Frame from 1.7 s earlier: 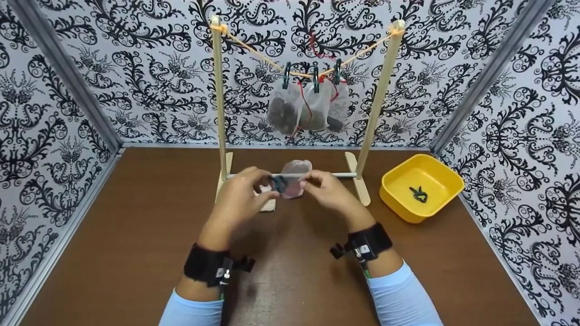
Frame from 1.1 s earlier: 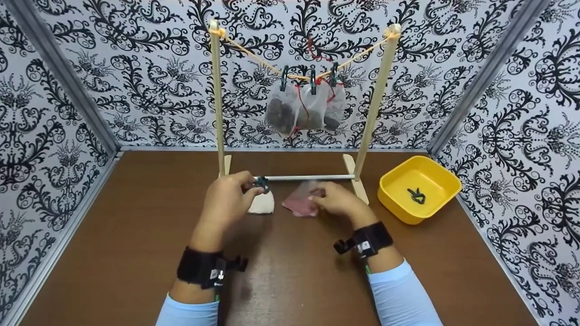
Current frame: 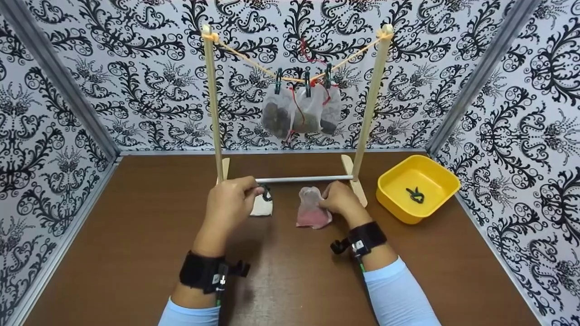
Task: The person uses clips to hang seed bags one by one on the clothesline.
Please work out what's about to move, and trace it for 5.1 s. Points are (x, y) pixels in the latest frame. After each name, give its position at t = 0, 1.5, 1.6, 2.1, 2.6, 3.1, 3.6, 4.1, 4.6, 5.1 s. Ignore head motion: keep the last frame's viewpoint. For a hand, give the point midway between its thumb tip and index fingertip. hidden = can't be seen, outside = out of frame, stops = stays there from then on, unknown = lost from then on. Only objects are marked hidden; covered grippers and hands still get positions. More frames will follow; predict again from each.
mesh bag of pink seeds: (312, 209) (366, 112) (364, 99) (352, 86) (351, 86) (349, 94) stops
dark green clip: (266, 193) (319, 65) (323, 60) (334, 60) (341, 70) (338, 76) stops
dark green clip: (415, 195) (415, 195) (415, 195) (415, 195) (415, 195) (415, 195) (415, 195) (415, 195) (415, 195) (390, 180)
left hand: (261, 193) (311, 68) (319, 55) (333, 51) (339, 60) (333, 60) (251, 148) (215, 206) stops
right hand: (325, 207) (377, 111) (373, 101) (361, 85) (358, 86) (355, 91) (355, 100) (396, 127) (415, 187) (416, 201)

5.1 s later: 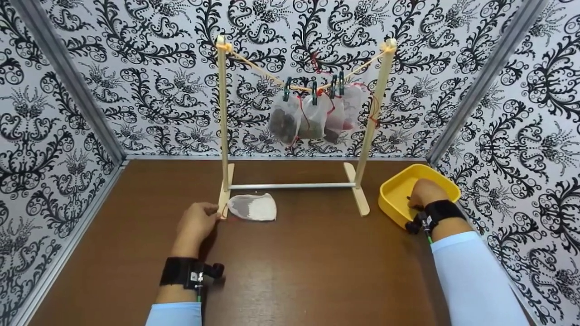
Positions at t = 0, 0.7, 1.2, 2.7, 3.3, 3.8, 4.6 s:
mesh bag of white seeds: (253, 207) (253, 207) (253, 207) (253, 207) (286, 213) (281, 208) (280, 185)
dark green clip: (393, 188) (358, 166) (298, 184) (253, 186) (253, 189) (251, 189) (246, 188)
left hand: (221, 213) (222, 203) (275, 189) (248, 185) (246, 188) (244, 189) (241, 185)
right hand: (417, 209) (357, 172) (297, 186) (272, 226) (294, 225) (294, 219) (285, 175)

